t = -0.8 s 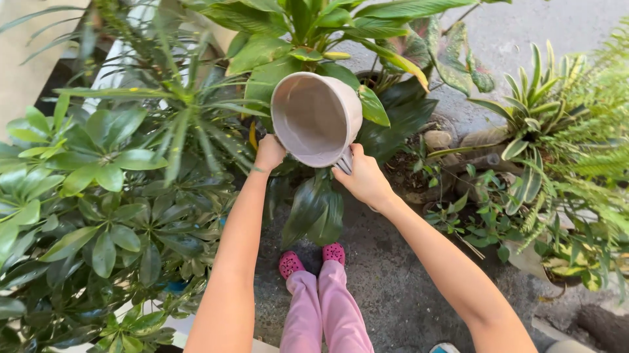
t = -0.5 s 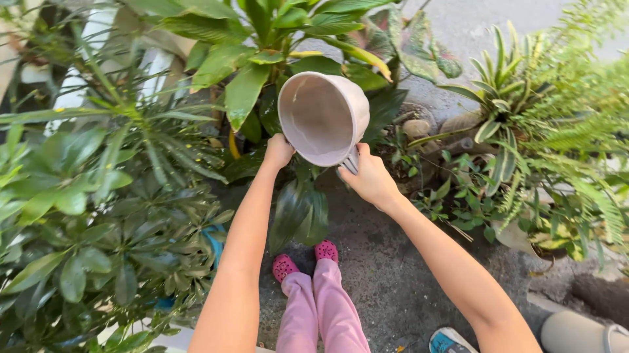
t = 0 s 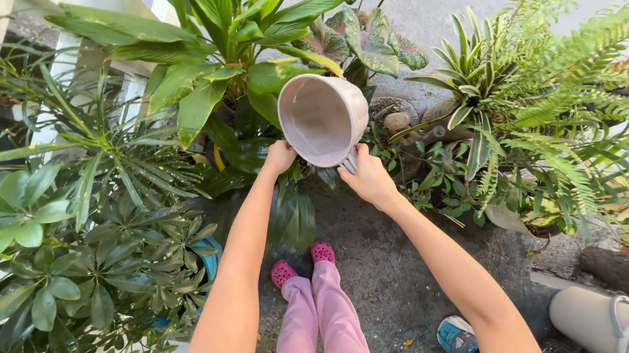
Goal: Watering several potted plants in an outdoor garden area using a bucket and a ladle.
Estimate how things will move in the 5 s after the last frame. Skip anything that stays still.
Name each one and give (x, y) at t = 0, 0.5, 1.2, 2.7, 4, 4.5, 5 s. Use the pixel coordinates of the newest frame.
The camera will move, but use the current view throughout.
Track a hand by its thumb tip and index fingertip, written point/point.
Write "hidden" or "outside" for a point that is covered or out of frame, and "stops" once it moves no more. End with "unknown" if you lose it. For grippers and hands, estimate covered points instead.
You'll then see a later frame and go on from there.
beige plastic water ladle: (322, 121) (325, 123) (307, 39) outside (206, 2) (324, 17) (327, 12)
left hand: (294, 146)/(294, 150) (298, 147)/(298, 144) (285, 88)/(279, 87) (215, 70)/(216, 65) (211, 67)/(219, 67) (306, 79)/(312, 76) (317, 75)/(317, 66)
right hand: (339, 169)/(356, 146) (341, 173)/(359, 150) (321, 106)/(344, 83) (233, 58)/(253, 29) (242, 65)/(262, 38) (334, 80)/(358, 58) (338, 80)/(362, 60)

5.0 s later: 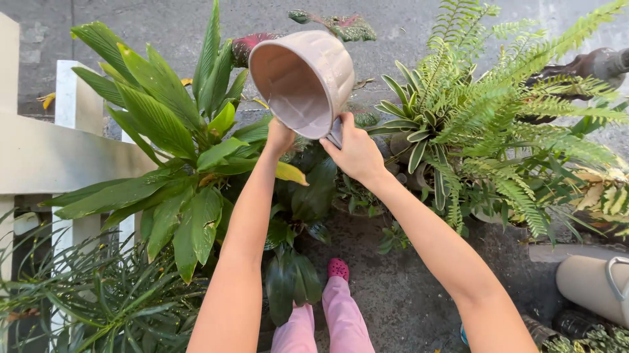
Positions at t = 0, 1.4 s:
left hand: (299, 121)/(297, 112) (289, 132)/(291, 132)

